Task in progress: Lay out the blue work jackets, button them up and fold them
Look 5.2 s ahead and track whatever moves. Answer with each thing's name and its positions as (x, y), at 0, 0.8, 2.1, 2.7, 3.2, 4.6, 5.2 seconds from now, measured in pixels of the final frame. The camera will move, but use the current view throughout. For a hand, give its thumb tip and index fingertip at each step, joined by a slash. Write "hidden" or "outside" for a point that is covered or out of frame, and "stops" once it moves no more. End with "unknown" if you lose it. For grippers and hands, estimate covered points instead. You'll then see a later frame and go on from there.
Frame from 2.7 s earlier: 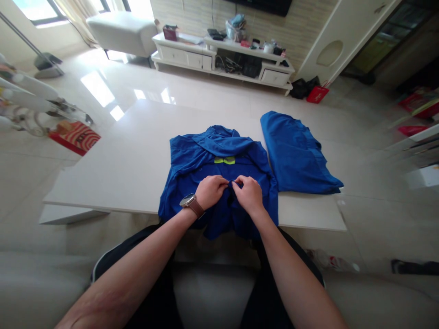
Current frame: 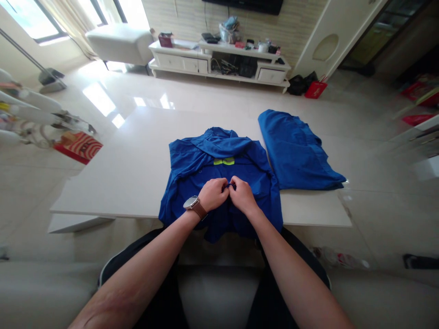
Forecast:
left hand: (227, 188)/(227, 193) (228, 191)/(231, 193) (217, 184)/(221, 183) (220, 186)/(223, 183) (220, 187)/(224, 185) (223, 187)/(226, 187) (223, 187)/(227, 191)
right hand: (232, 186)/(229, 187) (235, 181)/(234, 183) (234, 182)/(233, 177) (228, 191)/(224, 184) (229, 190)/(220, 187) (230, 187)/(228, 188) (229, 187)/(227, 189)

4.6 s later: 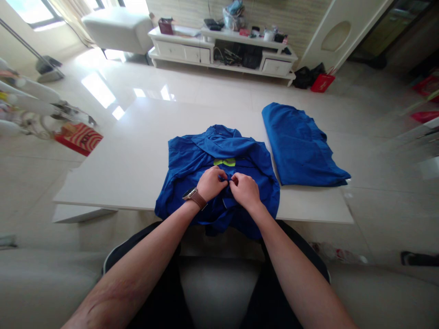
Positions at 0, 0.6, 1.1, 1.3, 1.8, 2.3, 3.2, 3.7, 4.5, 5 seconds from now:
left hand: (225, 181)/(227, 181) (225, 181)/(228, 185) (225, 182)/(227, 186) (226, 182)/(227, 186) (226, 183)/(230, 184) (228, 183)/(229, 183) (227, 182)/(225, 188) (226, 183)/(225, 188) (226, 184)/(226, 189) (222, 194)/(221, 194)
right hand: (232, 181)/(230, 183) (231, 181)/(229, 183) (232, 180)/(231, 182) (232, 181)/(231, 183) (233, 181)/(233, 183) (235, 180)/(232, 181) (234, 180)/(231, 180) (233, 180)/(232, 180) (232, 183)/(229, 176) (243, 173)/(242, 169)

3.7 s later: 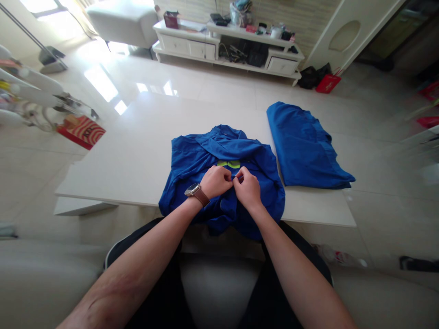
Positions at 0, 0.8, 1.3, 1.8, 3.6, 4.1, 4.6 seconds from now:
left hand: (230, 181)/(229, 187) (230, 182)/(229, 187) (225, 193)/(224, 193) (226, 178)/(226, 173) (214, 175)/(213, 169) (131, 142)/(110, 137) (174, 163)/(172, 158)
right hand: (237, 179)/(235, 178) (235, 181)/(233, 174) (247, 172)/(246, 168) (242, 175)/(240, 172) (304, 186)/(309, 179) (277, 198)/(276, 189) (278, 199)/(277, 190)

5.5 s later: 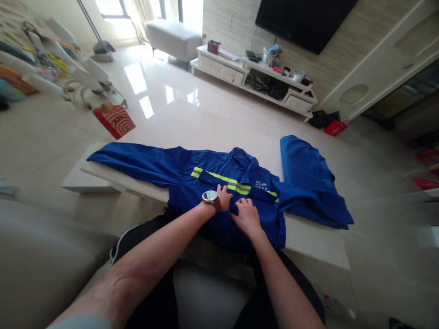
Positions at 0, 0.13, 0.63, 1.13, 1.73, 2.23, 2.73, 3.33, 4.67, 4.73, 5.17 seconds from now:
blue work jacket with yellow reflective stripes: (228, 197) (229, 195) (234, 199) (233, 197) (233, 197) (233, 197) (231, 198) (229, 201) (228, 196) (229, 193) (227, 187)
left hand: (226, 210)/(231, 200) (228, 205)/(230, 199) (236, 197)/(232, 195) (236, 193)/(235, 192) (236, 194)/(237, 196) (238, 198)/(239, 201) (236, 193)/(234, 192) (226, 200)/(231, 193) (219, 212)/(225, 183) (221, 205)/(226, 179) (214, 215)/(217, 187)
right hand: (233, 210)/(234, 207) (239, 203)/(239, 204) (248, 200)/(245, 196) (238, 195)/(240, 192) (242, 193)/(239, 194) (245, 192)/(242, 194) (253, 190)/(251, 192) (271, 192)/(268, 192) (236, 219)/(241, 196) (238, 212)/(243, 192) (238, 219)/(243, 196)

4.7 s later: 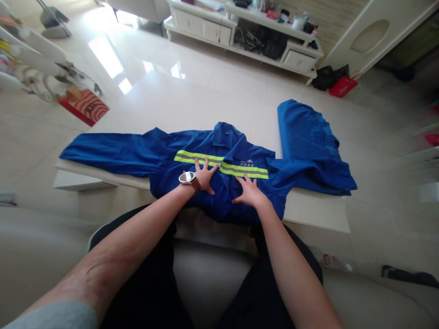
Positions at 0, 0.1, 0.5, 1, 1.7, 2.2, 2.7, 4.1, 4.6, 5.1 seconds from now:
blue work jacket with yellow reflective stripes: (222, 177) (223, 174) (220, 168) (220, 161) (217, 156) (216, 157) (220, 158) (223, 157) (224, 158) (218, 155)
left hand: (215, 194)/(218, 163) (216, 186)/(219, 159) (209, 198)/(211, 168) unknown
right hand: (232, 199)/(237, 175) (235, 191)/(239, 171) (235, 199)/(239, 175) (233, 198)/(238, 180) (229, 193)/(231, 173) (230, 177)/(241, 163) (232, 157)/(243, 147) unknown

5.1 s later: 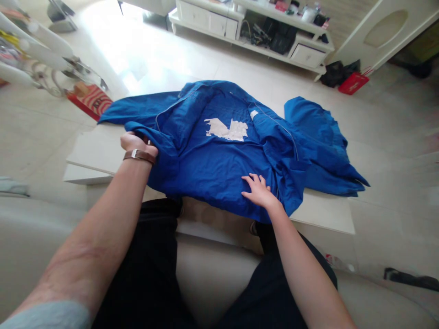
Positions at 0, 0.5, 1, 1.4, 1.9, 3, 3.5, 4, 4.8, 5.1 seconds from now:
left hand: (163, 119)/(167, 128) (212, 154)/(213, 155) (219, 158)/(220, 159) (218, 158)/(218, 154) (217, 162)/(219, 157) (222, 164)/(224, 168) (228, 173)/(232, 177) (234, 174)/(226, 171) (231, 179)/(241, 174) (227, 174)/(233, 172)
right hand: (243, 192)/(242, 178) (239, 187)/(241, 178) (241, 187)/(241, 179) (240, 187)/(241, 179) (240, 187)/(242, 179) (238, 181)/(239, 168) (225, 183)/(226, 185) (222, 208)/(239, 205) (240, 181)/(241, 184) (280, 174)/(285, 171)

